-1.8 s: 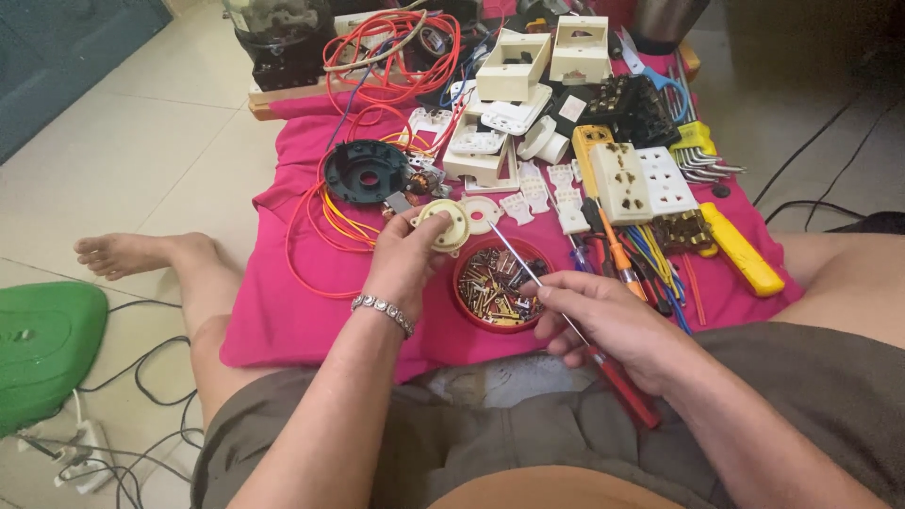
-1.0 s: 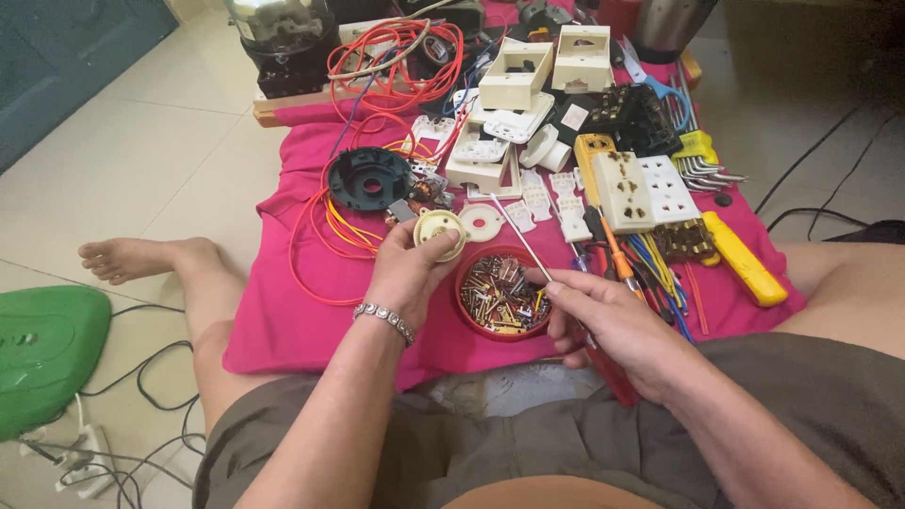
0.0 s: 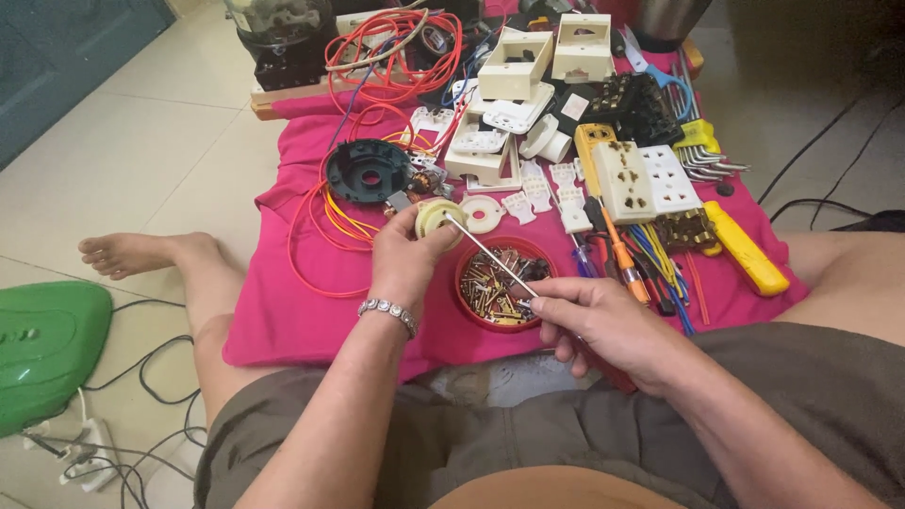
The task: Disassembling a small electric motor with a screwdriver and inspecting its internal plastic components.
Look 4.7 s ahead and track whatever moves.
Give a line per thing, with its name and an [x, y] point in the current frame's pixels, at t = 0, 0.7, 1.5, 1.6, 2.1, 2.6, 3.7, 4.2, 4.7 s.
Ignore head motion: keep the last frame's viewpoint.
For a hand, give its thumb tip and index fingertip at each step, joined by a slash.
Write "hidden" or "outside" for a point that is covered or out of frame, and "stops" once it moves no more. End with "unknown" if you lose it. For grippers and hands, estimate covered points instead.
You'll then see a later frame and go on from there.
red-handled screwdriver: [543, 304] [538, 318] [546, 318] [546, 317] [549, 320] [558, 316] [570, 341] stops
cream round gearbox housing: [438, 221] [435, 219] [441, 222] [441, 221] [442, 223] [447, 226] [463, 236] stops
left hand: [458, 231]/[434, 204] [454, 232]/[442, 198] [452, 234]/[447, 209] [452, 233]/[447, 208] [455, 239]/[450, 207] [458, 238]/[454, 211] [472, 244]/[471, 219] stops
right hand: [540, 305]/[526, 290] [529, 303]/[494, 298] [533, 304]/[507, 312] [534, 305]/[505, 307] [542, 304]/[521, 324] [541, 315]/[537, 317] [540, 299]/[528, 303] [539, 303]/[527, 298] [538, 308]/[527, 289]

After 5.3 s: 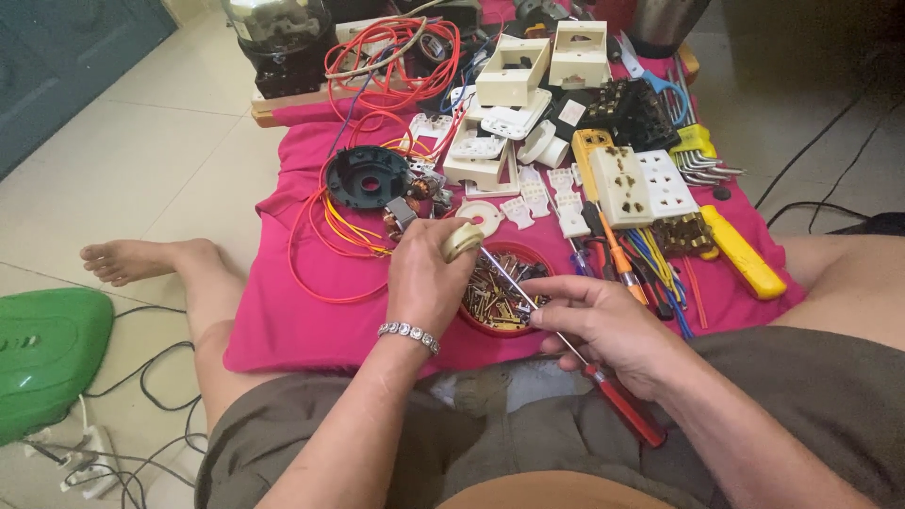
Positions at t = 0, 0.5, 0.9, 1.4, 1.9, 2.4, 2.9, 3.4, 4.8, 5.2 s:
red-handled screwdriver: [570, 345] [572, 341] [575, 340] [577, 340] [581, 341] [587, 288] [549, 272] [590, 345] stops
cream round gearbox housing: [461, 242] [459, 244] [448, 240] [456, 241] [436, 229] [426, 236] [442, 228] [471, 228] [426, 252] [415, 278]
cream ring plate with holes: hidden hidden hidden hidden [441, 228] [428, 236] [445, 226] hidden [531, 236] [525, 235]
left hand: [470, 250]/[467, 224] [468, 254]/[465, 229] [457, 248]/[455, 223] [468, 250]/[464, 223] [453, 241]/[432, 219] [436, 228]/[424, 222] [413, 209]/[436, 215] [493, 242]/[474, 203] [405, 241]/[405, 237] [402, 263]/[405, 257]
right hand: [536, 320]/[527, 289] [535, 320]/[528, 286] [538, 319]/[529, 288] [538, 317]/[531, 287] [543, 314]/[540, 287] [586, 275]/[564, 246] [540, 251]/[525, 227] [496, 210]/[489, 221] [558, 210]/[540, 224] [552, 212]/[533, 225]

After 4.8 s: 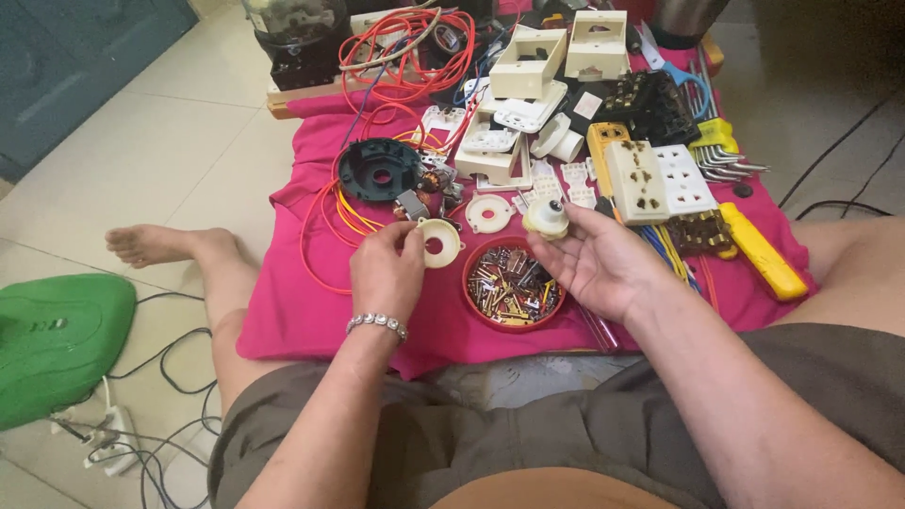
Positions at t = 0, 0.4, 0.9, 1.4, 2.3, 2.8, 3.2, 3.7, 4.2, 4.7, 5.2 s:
cream round gearbox housing: [437, 243] [425, 270] [418, 270] [409, 271] stops
white gear carrier with metal shaft: [547, 215] [543, 215] [532, 221] [514, 230] [518, 227] [519, 226] [518, 226] [514, 227] [512, 228] [510, 225] [496, 218]
cream ring plate with holes: [543, 229] [537, 228] [531, 234] [526, 235] [530, 232] [532, 231] [533, 232] [540, 230] [541, 243] stops
left hand: [417, 232]/[417, 229] [414, 254]/[417, 248] [489, 237]/[480, 207] [527, 255]/[516, 199] [531, 250]/[520, 193] [536, 253]/[521, 196] [537, 251]/[519, 199] [531, 251]/[516, 198] [526, 252]/[516, 197] [530, 250]/[513, 198] [524, 242]/[498, 187]
right hand: [572, 202]/[553, 217] [565, 205]/[546, 218] [553, 206]/[539, 221] [536, 214]/[523, 221] [546, 201]/[523, 220] [548, 199]/[525, 218] [543, 198]/[524, 218] [555, 196]/[529, 221] [550, 203]/[518, 225] [538, 213]/[516, 223] [542, 207]/[523, 221]

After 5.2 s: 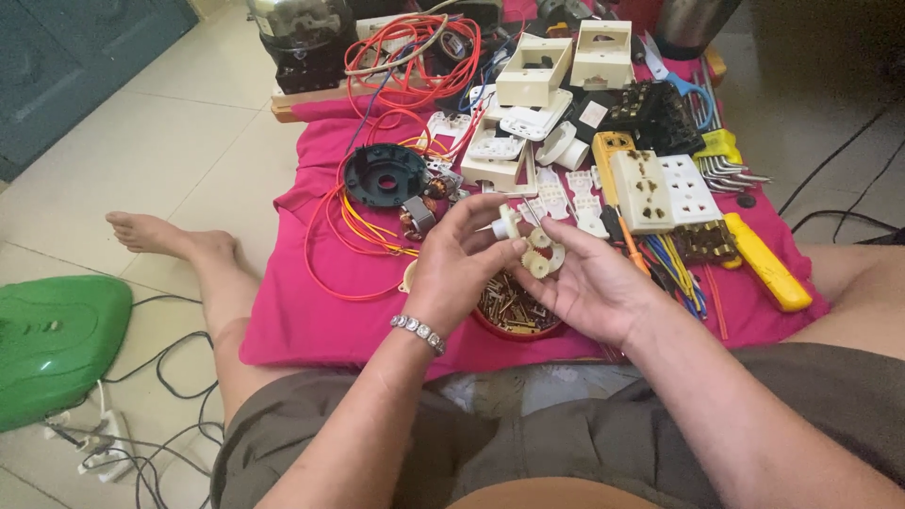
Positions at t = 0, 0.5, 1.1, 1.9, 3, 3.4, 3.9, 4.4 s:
white gear carrier with metal shaft: [503, 225] [493, 217] [478, 212] [499, 217] stops
cream ring plate with holes: [544, 254] [549, 249] [564, 241] [568, 239] [554, 246] [558, 256] stops
small cream plastic gear: hidden hidden hidden hidden [511, 227] [498, 234] [426, 220] hidden
small cream plastic gear: [537, 264] [544, 260] [559, 250] [560, 247] [542, 249] [550, 260] stops
small cream plastic gear: [540, 238] [548, 235] [564, 227] [568, 225] [556, 230] stops
left hand: [532, 249]/[506, 193] [502, 229]/[486, 190] [465, 213]/[464, 187] [483, 192]/[483, 182] [511, 234]/[507, 224] [493, 236]/[491, 230] [432, 219]/[421, 209] [433, 267]/[436, 260]
right hand: [550, 214]/[530, 228] [559, 207]/[527, 220] [578, 200]/[547, 212] [590, 191]/[549, 208] [569, 206]/[535, 219] [549, 230]/[536, 232] [541, 239]/[535, 237] [540, 241]/[535, 239]

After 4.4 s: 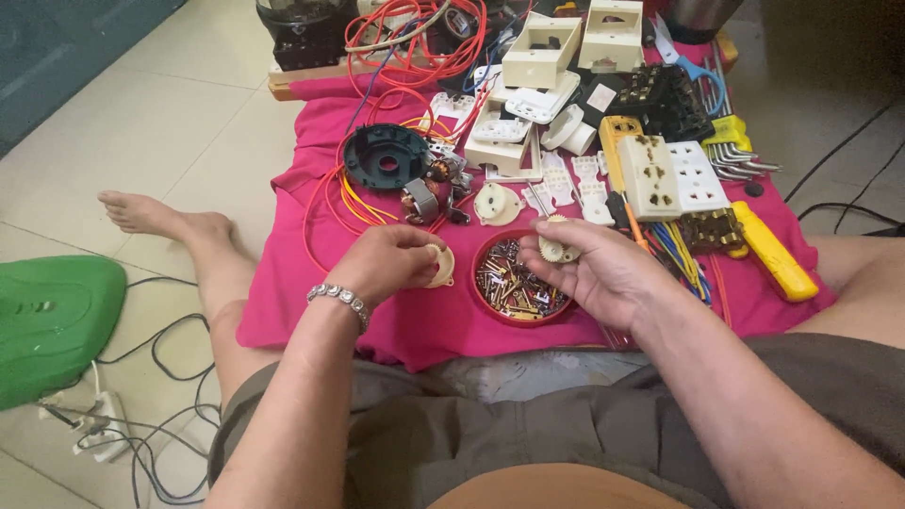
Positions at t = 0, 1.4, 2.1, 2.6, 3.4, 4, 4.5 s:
small cream plastic gear: hidden [522, 235] [523, 223] [527, 223] [523, 227] [463, 231] [436, 258]
left hand: [433, 252]/[436, 244] [512, 241]/[519, 233] [505, 232]/[509, 217] [443, 228]/[439, 216] [387, 218]/[388, 205] [457, 229]/[457, 229] [416, 248]/[422, 242]
right hand: [543, 226]/[538, 224] [531, 231]/[531, 226] [533, 229]/[531, 223] [538, 229]/[533, 224] [532, 232]/[528, 227] stops

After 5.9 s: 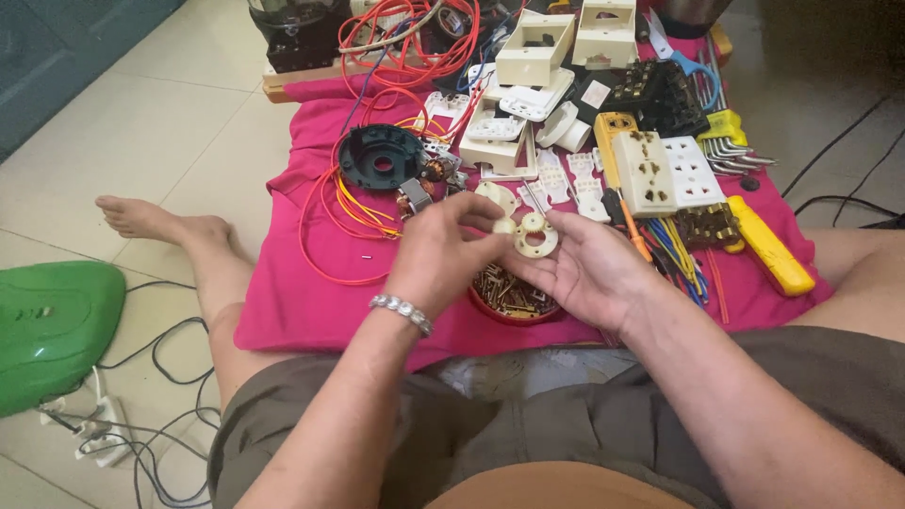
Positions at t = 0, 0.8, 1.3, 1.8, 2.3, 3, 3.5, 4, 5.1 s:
small cream plastic gear: [503, 228] [354, 242] [406, 242] [420, 271] stops
small cream plastic gear: [533, 222] [529, 222] [530, 225] [532, 224] [527, 226] [533, 224] [530, 225] [524, 229] [403, 200]
left hand: [510, 246]/[500, 219] [354, 248]/[346, 240] [404, 257]/[400, 234] [420, 248]/[427, 223] [511, 261]/[516, 248] [346, 242]/[341, 242] [332, 239]/[332, 238] [491, 235]/[486, 212] [409, 215]/[394, 197]

